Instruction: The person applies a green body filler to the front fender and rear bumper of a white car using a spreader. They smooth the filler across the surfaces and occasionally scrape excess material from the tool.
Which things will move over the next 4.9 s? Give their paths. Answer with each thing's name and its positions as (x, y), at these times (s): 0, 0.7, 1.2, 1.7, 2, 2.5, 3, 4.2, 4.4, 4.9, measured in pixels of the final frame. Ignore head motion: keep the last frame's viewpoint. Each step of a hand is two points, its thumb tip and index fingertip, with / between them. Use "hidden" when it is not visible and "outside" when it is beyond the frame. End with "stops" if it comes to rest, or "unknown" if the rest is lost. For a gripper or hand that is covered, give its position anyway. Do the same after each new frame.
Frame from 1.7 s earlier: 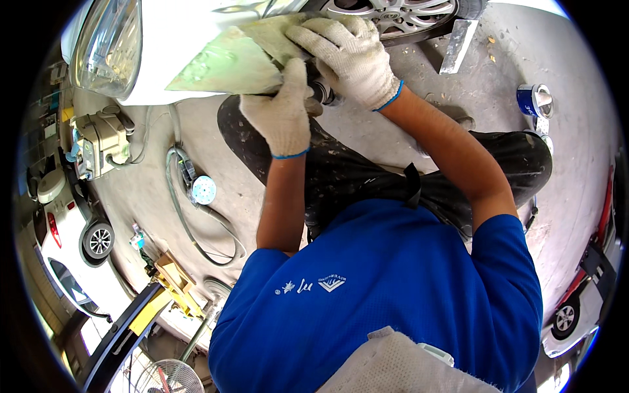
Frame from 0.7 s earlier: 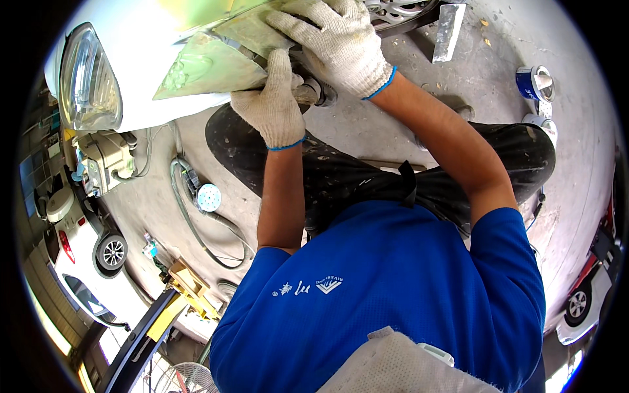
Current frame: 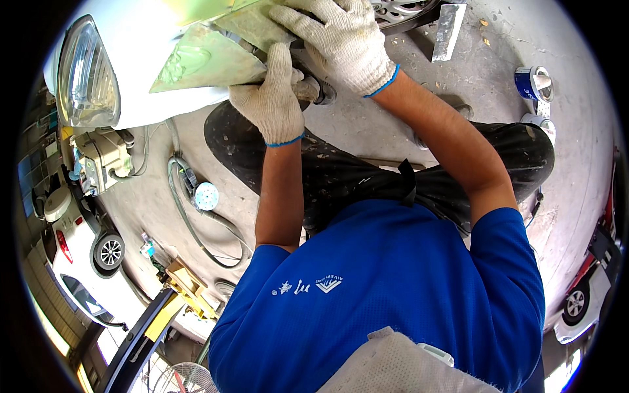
triangular putty knife: (211, 63) (198, 59) (215, 55) (323, 23) (308, 76) (295, 65) (230, 77) stops
flat rectangular filler spreader: (254, 22) (249, 20) (263, 16) (330, 15) (381, 23) (395, 22) hidden (262, 14) (280, 11) outside
left hand: (279, 48)/(261, 34) (270, 41)/(251, 28) (288, 40)/(272, 30) (373, 33)/(360, 26) (351, 99)/(341, 92) (332, 106)/(321, 99) (280, 90)/(278, 90) (273, 89)/(273, 86) (274, 87)/(273, 84) (278, 85)/(277, 82)
right hand: (330, 31)/(307, 9) (332, 27)/(315, 4) (345, 33)/(330, 9) (385, 34)/(369, 7) (407, 48)/(394, 25) (422, 41)/(417, 16) unknown

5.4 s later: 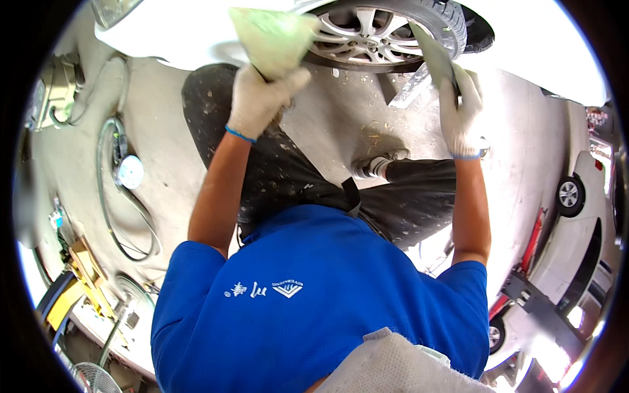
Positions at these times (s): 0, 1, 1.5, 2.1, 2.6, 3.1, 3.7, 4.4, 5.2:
triangular putty knife: (272, 41) (414, 95) (277, 114) (39, 243) hidden (29, 190) hidden hidden hidden
flat rectangular filler spreader: (434, 57) (436, 148) (402, 156) (211, 38) hidden hidden hidden hidden hidden
left hand: (308, 80)/(300, 74) (419, 143)/(410, 131) (301, 169)/(272, 141) (45, 262)/(57, 271) unknown
right hand: (447, 82)/(449, 66) (441, 132)/(428, 122) (407, 130)/(394, 139) (168, 13)/(202, 39) unknown

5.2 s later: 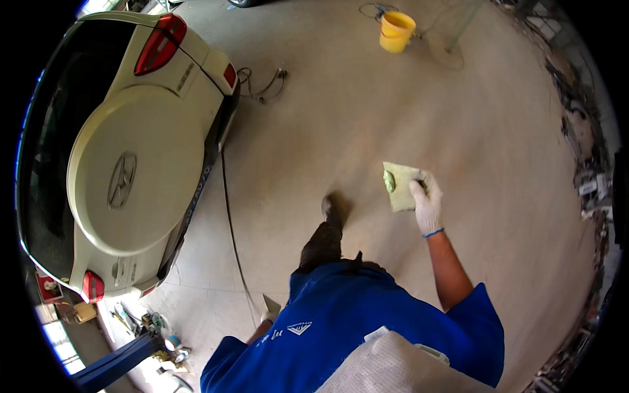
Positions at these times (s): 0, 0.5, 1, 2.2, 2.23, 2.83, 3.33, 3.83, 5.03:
triangular putty knife: (271, 307) (256, 76) (254, 89) outside outside outside hidden hidden hidden
flat rectangular filler spreader: (401, 186) (368, 29) outside outside outside outside outside outside hidden
left hand: (280, 305)/(278, 302) (257, 93)/(258, 95) (259, 85)/(254, 93) outside outside outside outside outside outside
right hand: (410, 177)/(409, 170) (374, 29)/(373, 28) outside outside outside outside outside outside outside

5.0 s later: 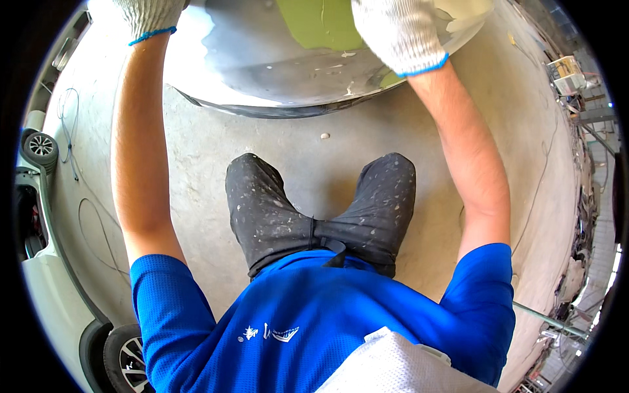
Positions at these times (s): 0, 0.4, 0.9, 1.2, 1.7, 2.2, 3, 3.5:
triangular putty knife: hidden hidden hidden hidden hidden hidden (315, 114) (190, 62)
flat rectangular filler spreader: hidden hidden (316, 57) (334, 56) (306, 28) (324, 94) (384, 119) hidden
left hand: outside outside outside/(193, 8) outside (187, 3)/(183, 9) (200, 2)/(194, 6) (321, 150)/(308, 135) (238, 69)/(240, 92)
right hand: (367, 16)/(342, 3) (368, 6)/outside (328, 63)/(309, 55) (353, 59)/(332, 50) (352, 39)/(313, 29) (336, 101)/(323, 91) (382, 126)/(370, 109) (365, 5)/outside

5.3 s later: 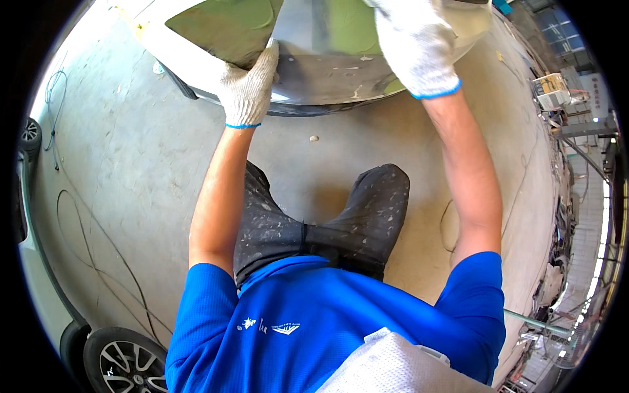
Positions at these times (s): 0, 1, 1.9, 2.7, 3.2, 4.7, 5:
triangular putty knife: (231, 28) (226, 28) (210, 46) (209, 43) (216, 38) (218, 29) (212, 35)
flat rectangular filler spreader: hidden hidden (359, 65) (355, 86) (353, 99) hidden (330, 32)
left hand: (276, 42)/(272, 58) (271, 41)/(269, 58) (270, 46)/(266, 68) (265, 45)/(261, 64) (268, 45)/(265, 63) (265, 44)/(264, 66) (264, 45)/(264, 71)
right hand: (372, 26)/(354, 4) (363, 37)/(347, 22) (355, 75)/(343, 67) (352, 42)/(340, 26) (358, 102)/(354, 89) (383, 42)/(361, 15) (361, 59)/(338, 40)

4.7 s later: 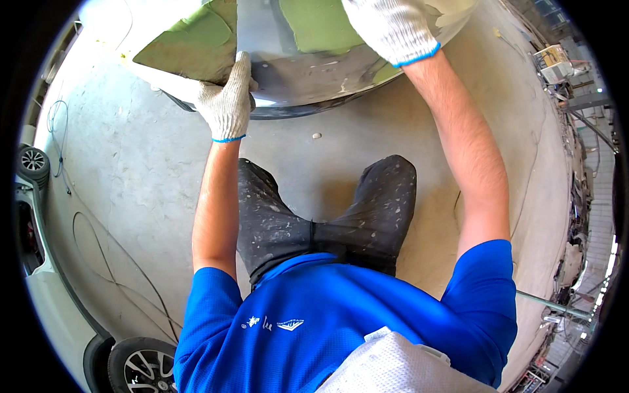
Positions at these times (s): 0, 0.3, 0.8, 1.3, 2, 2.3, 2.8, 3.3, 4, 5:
triangular putty knife: (199, 47) (192, 54) (198, 45) (324, 94) (195, 36) (194, 43) (205, 53) (206, 45) (342, 166) (286, 153)
flat rectangular filler spreader: hidden (308, 32) (350, 86) (399, 107) (383, 78) (378, 70) (376, 78) (373, 90) (388, 142) (308, 73)
left hand: (246, 54)/(249, 75) (244, 55)/(250, 80) (251, 53)/(251, 74) (329, 137)/(314, 126) (245, 43)/(245, 68) (243, 46)/(244, 71) (242, 44)/(241, 72) (258, 59)/(254, 79) (337, 206)/(332, 195) (308, 190)/(302, 189)
right hand: (364, 33)/(336, 9) (345, 53)/(317, 38) (364, 92)/(362, 78) (401, 115)/(395, 94) (410, 53)/(395, 38) (404, 76)/(383, 60) (337, 56)/(306, 39) (392, 108)/(382, 85) (401, 146)/(396, 117) (334, 87)/(313, 81)

